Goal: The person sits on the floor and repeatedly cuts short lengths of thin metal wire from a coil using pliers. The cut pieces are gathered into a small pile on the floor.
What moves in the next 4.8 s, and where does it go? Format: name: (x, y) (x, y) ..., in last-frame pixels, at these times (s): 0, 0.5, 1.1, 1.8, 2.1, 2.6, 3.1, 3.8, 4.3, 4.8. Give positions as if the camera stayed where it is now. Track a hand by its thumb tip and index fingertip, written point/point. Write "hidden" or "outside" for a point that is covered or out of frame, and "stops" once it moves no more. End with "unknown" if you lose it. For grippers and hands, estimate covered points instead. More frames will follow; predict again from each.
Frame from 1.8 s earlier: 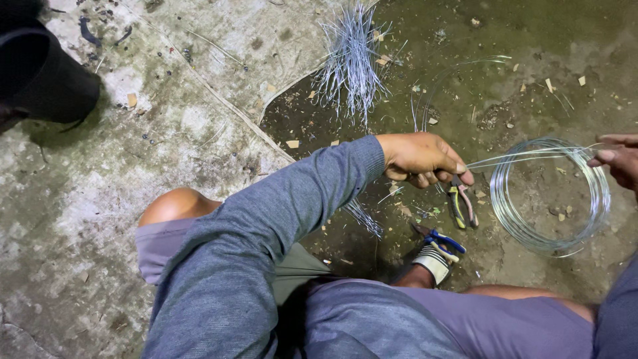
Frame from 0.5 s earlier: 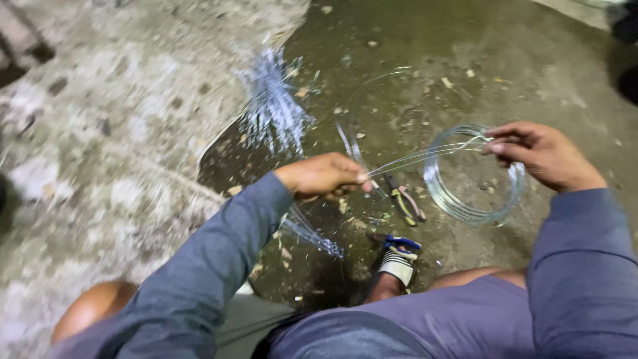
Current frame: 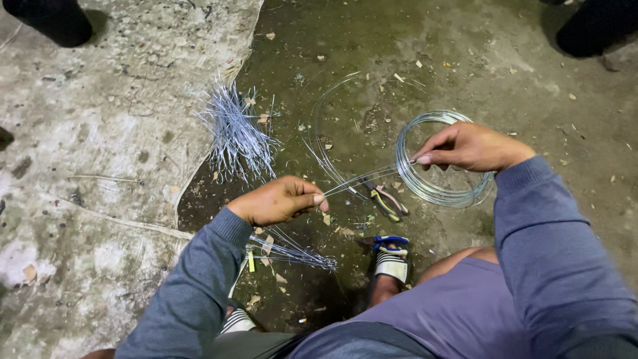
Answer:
bunch of thin wire strands: (367, 177) (358, 177) (368, 192) (370, 188) (375, 187) (370, 199) (370, 193) (366, 174) (360, 176) (369, 196)
left hand: (319, 200)/(324, 213) (312, 197)/(315, 205) (364, 199)/(364, 185) (361, 198)/(362, 192) (363, 199)/(364, 190) (364, 208)/(364, 200) (362, 201)/(362, 193) (353, 184)/(353, 182) (350, 188)/(349, 180) (352, 203)/(353, 199)
right hand: (424, 160)/(415, 161) (410, 167)/(405, 165) (381, 190)/(376, 189) (408, 170)/(395, 148) (397, 190)/(393, 166) (384, 204)/(378, 195) (387, 199)/(376, 185) (391, 182)/(388, 173) (367, 215)/(359, 201) (367, 176)/(354, 171)

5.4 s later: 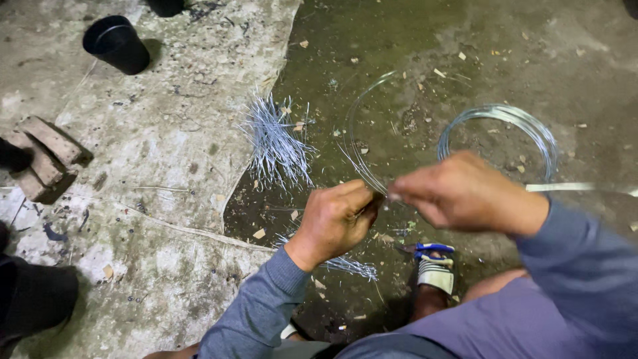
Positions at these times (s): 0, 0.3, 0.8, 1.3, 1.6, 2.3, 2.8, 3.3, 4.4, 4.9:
bunch of thin wire strands: (387, 197) (393, 202) (401, 211) (386, 197) (400, 218) (394, 196) (392, 202) (400, 209) (386, 200) (381, 187)
left hand: (377, 204)/(378, 199) (380, 207)/(380, 209) (388, 219)/(385, 215) (372, 204)/(368, 204) (389, 226)/(385, 224) (380, 202)/(384, 206) (382, 208)/(381, 203) (387, 215)/(388, 216) (385, 198)/(387, 199) (375, 189)/(376, 189)
right hand: (408, 205)/(395, 197) (390, 207)/(379, 208) (412, 200)/(401, 197) (395, 225)/(385, 222) (408, 204)/(401, 205) (389, 219)/(392, 233) (403, 216)/(401, 211) (394, 209)/(389, 222) (393, 218)/(387, 227) (402, 200)/(386, 188)

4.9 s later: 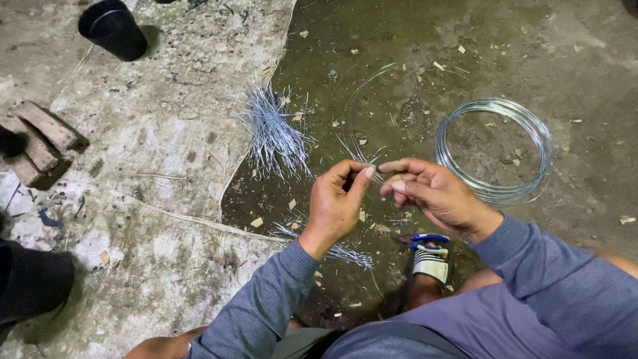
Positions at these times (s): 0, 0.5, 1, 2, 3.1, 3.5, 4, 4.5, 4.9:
bunch of thin wire strands: (379, 172) (390, 170) (398, 170) (396, 134) (337, 124) (334, 102) (310, 89) (362, 107) (376, 129)
blue and white handled pliers: (424, 240) (424, 240) (424, 240) (424, 240) (409, 244) (394, 240) (338, 217) (331, 220) (334, 222)
left hand: (372, 173)/(373, 174) (377, 179)/(384, 185) (351, 190)/(359, 180) (325, 183)/(327, 181) (329, 180)/(335, 168) (299, 178)/(303, 179) (276, 189)/(283, 191) (299, 203)/(301, 201) (303, 207)/(303, 205)
right hand: (399, 185)/(383, 173) (411, 162)/(406, 167) (457, 137)/(454, 143) (423, 157)/(429, 153) (422, 248)/(415, 241) (399, 250)/(403, 240) (343, 231)/(333, 239) (332, 232)/(325, 239) (334, 235)/(331, 247)

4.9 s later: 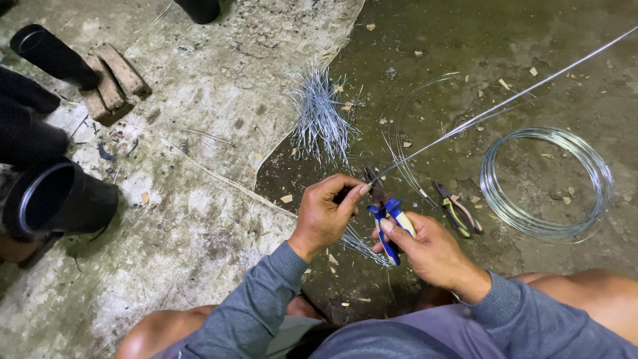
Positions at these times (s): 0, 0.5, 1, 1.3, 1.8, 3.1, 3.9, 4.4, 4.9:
bunch of thin wire strands: (464, 127) (442, 121) (427, 124) (423, 124) (421, 117) (403, 109) (405, 109) (403, 111) (391, 99)
blue and white handled pliers: (386, 212) (391, 207) (392, 206) (387, 207) (388, 205) (382, 206) (382, 206) (383, 205) (386, 199)
left hand: (365, 189)/(365, 188) (368, 186)/(368, 190) (352, 181)/(359, 187) (351, 183)/(356, 190) (352, 186)/(345, 178) (348, 187)/(345, 187) (349, 180)/(356, 190) (348, 180)/(359, 188) (347, 178)/(360, 183)
right hand: (386, 225)/(378, 235) (395, 215)/(384, 232) (391, 226)/(390, 220) (385, 225)/(388, 222) (385, 221)/(388, 217) (380, 220)/(386, 218) (377, 222)/(383, 220) (379, 219)/(380, 211) (384, 214)/(388, 221)

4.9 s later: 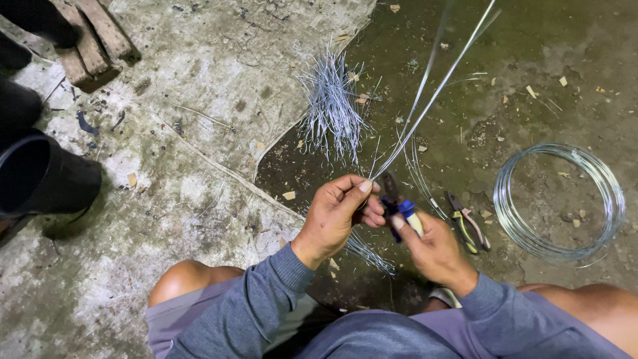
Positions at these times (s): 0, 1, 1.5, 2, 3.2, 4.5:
bunch of thin wire strands: (424, 105) hidden hidden hidden (474, 125) (456, 125)
blue and white handled pliers: (399, 206) (439, 186) (447, 184) (448, 182) (472, 164) (439, 179)
short bent wire piece: (375, 160) (375, 160) (375, 160) (390, 142) (515, 108) (525, 138)
left hand: (365, 185)/(378, 191) (342, 153)/(339, 151) (354, 214)/(346, 207) (361, 207)/(361, 204) (396, 227)/(405, 203) (402, 218)/(411, 219)
right hand: (396, 223)/(398, 229) (439, 198)/(426, 207) (445, 197)/(430, 203) (446, 193)/(431, 196) (435, 191)/(456, 200) (414, 205)/(432, 214)

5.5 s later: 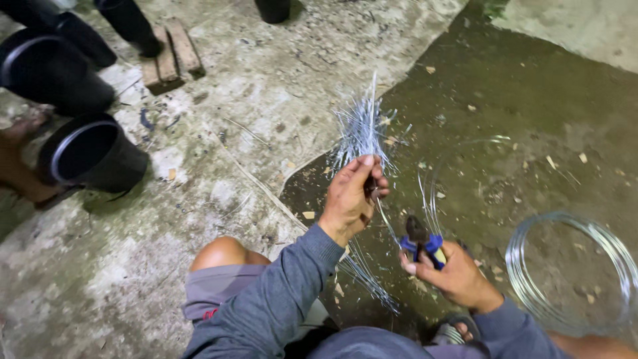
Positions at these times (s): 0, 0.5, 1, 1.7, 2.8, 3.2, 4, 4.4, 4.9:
bunch of thin wire strands: (379, 204) (365, 207) (359, 209) (355, 212) (356, 218) (379, 185) (423, 220) (347, 285) (371, 244)
blue and white handled pliers: (421, 244) (426, 254) (402, 273) (399, 289) (418, 293) (435, 250) (454, 241) (449, 239) (457, 258)
left hand: (366, 159)/(375, 161) (337, 145)/(349, 142) (336, 148)/(344, 150) (312, 137)/(323, 139) (310, 137)/(321, 138) (377, 167)/(386, 168) (434, 226)/(434, 231) (430, 227)/(431, 236) (386, 185)/(388, 184)
right hand: (408, 270)/(425, 272) (415, 276)/(423, 278) (403, 289)/(400, 270) (402, 297)/(396, 280) (413, 313)/(408, 292) (431, 268)/(428, 259) (449, 254)/(455, 241) (450, 255)/(459, 251) (460, 273)/(474, 280)

